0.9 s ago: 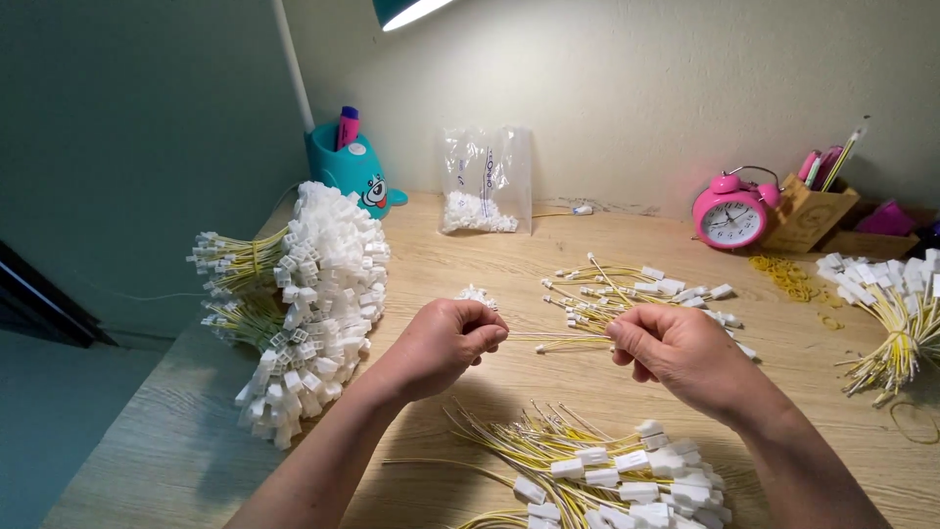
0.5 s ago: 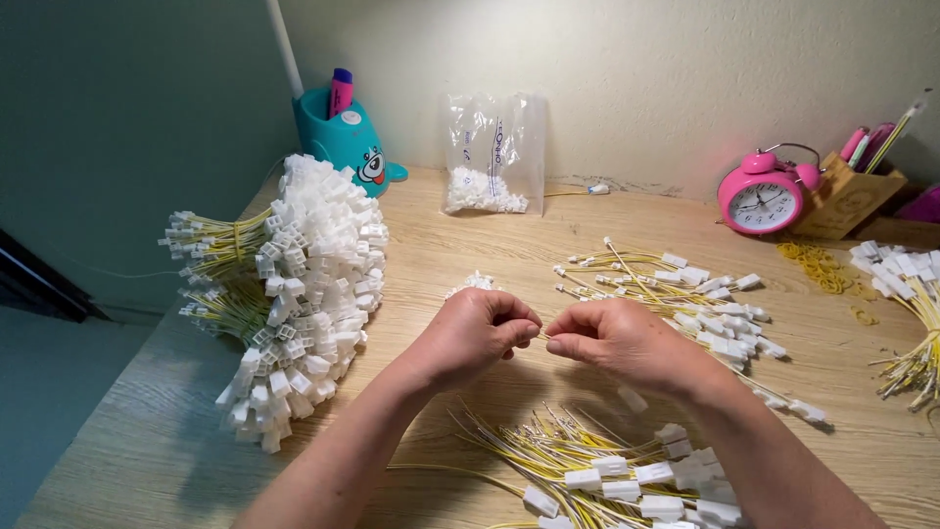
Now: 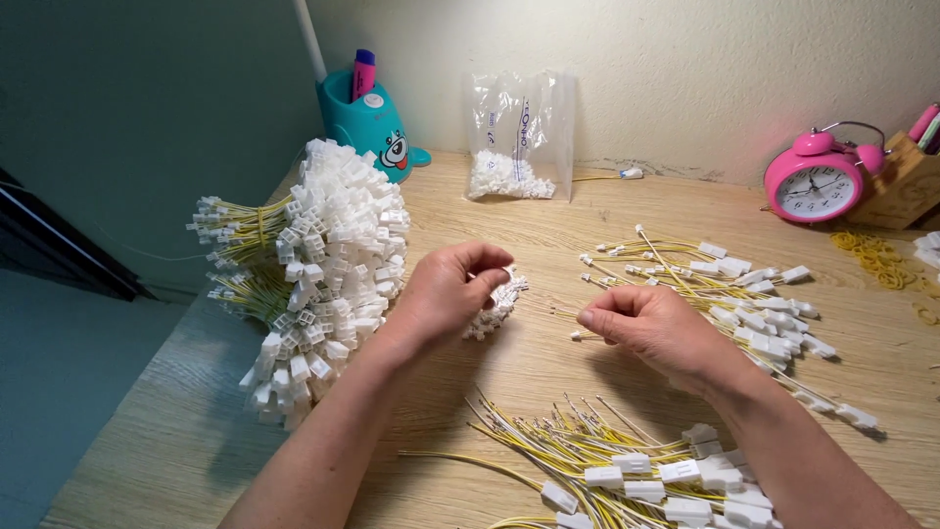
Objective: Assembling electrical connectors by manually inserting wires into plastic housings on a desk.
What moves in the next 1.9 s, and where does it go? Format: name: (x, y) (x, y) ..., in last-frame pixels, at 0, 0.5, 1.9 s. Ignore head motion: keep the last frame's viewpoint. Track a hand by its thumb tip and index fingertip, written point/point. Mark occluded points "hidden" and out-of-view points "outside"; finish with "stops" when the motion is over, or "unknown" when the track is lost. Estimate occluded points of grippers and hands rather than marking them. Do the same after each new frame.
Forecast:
yellow and white wire pair with white connector: (570, 313) (602, 283) (596, 299)
left hand: (503, 277)/(512, 264) (526, 286)/(523, 281) (583, 295)/(585, 300)
right hand: (583, 323)/(585, 329) (591, 319)/(592, 320) (600, 298)/(608, 310)

